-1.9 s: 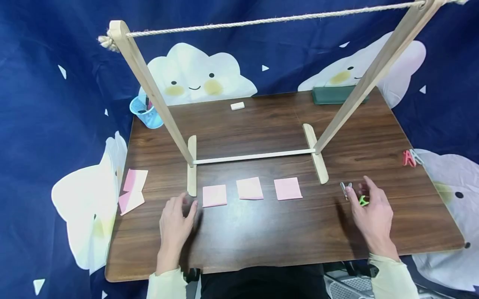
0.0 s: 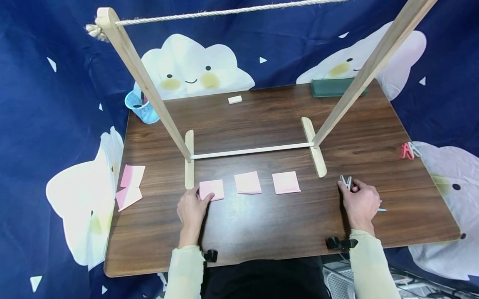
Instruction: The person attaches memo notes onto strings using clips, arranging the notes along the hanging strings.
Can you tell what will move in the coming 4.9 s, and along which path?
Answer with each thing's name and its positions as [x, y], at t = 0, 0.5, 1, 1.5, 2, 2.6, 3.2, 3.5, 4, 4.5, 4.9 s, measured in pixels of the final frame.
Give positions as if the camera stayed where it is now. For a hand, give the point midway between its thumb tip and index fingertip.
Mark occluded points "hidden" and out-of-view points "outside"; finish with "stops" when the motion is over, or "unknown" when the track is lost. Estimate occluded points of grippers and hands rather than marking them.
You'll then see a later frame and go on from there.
pink memo note: [212, 190] [211, 189] [210, 189] [213, 189] [217, 190] [216, 189] [213, 188] [212, 186] [214, 183] [216, 181] [219, 179]
gray clothespin: [347, 183] [347, 182] [346, 183] [346, 183] [346, 183] [346, 182] [345, 182] [345, 183] [345, 178] [334, 170] [326, 165]
left hand: [212, 190] [212, 189] [212, 190] [214, 189] [217, 187] [216, 184] [212, 184] [209, 183] [211, 182] [217, 180] [218, 176]
right hand: [353, 182] [351, 182] [351, 182] [351, 183] [351, 183] [351, 182] [350, 182] [350, 181] [351, 177] [340, 169] [332, 165]

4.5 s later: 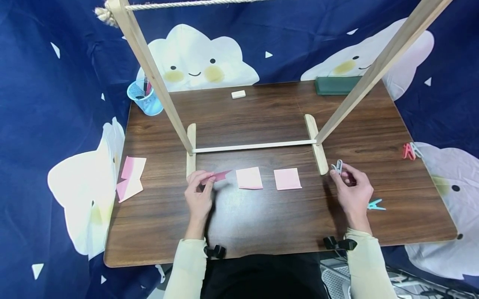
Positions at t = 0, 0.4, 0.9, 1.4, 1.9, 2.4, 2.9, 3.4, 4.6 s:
pink memo note: [219, 176] [222, 174] [227, 170] [228, 163] [228, 158] [230, 149] [230, 137] stops
gray clothespin: [338, 168] [330, 162] [322, 157] [319, 150] [316, 145] [308, 138] [301, 133] [295, 132] [287, 132]
left hand: [219, 175] [221, 171] [224, 167] [224, 160] [224, 155] [226, 144] [223, 132] [221, 127] [221, 128]
right hand: [343, 167] [336, 163] [327, 159] [324, 154] [320, 149] [314, 139] [307, 134] [303, 132] [293, 129]

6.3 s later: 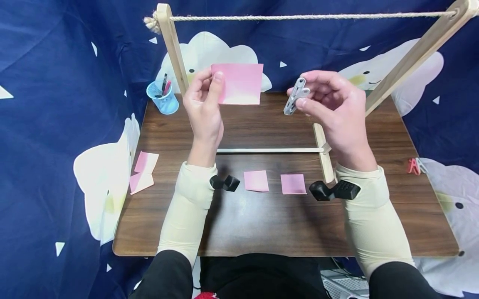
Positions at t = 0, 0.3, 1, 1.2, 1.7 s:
pink memo note: [238, 84] [235, 73] [234, 62] [233, 61] [233, 56]
gray clothespin: [296, 96] [294, 78] [279, 23] [274, 17] [263, 6]
left hand: [227, 73] [224, 62] [222, 50] [221, 48] [221, 44]
right hand: [303, 91] [302, 71] [290, 12] [285, 7] outside

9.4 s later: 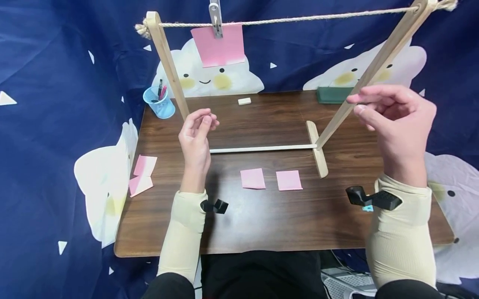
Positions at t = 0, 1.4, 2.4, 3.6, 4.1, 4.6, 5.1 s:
pink memo note: [252, 179] [252, 179] [252, 179] [253, 178] [253, 176] [251, 172] [252, 161]
left hand: [215, 114] [238, 156] [245, 166] [252, 174] [251, 173] [252, 171] [254, 163]
right hand: [362, 100] [395, 163] [393, 176] [387, 181] stops

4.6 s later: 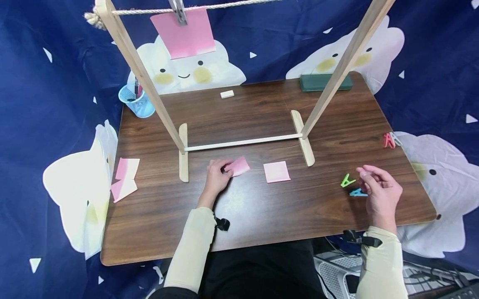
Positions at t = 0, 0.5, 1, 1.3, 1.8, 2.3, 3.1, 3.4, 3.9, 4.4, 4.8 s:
pink memo note: [237, 167] [237, 156] [239, 150] [238, 132] [237, 129] [239, 131] [241, 128] [241, 122] [243, 105] [243, 100] [245, 95]
green clothespin: [347, 180] [347, 180] [347, 180] [347, 180] [344, 184] [344, 184] [348, 174] [348, 165] [352, 137] [344, 129] [341, 123]
left hand: [238, 166] [239, 158] [238, 144] [240, 134] [240, 126] [241, 124] [243, 120] [243, 115] [244, 97] [245, 91] [246, 86]
right hand: [368, 168] [367, 167] [367, 172] [360, 174] [358, 175] [358, 177] [354, 169] [353, 161] [358, 137] [352, 126] [350, 119]

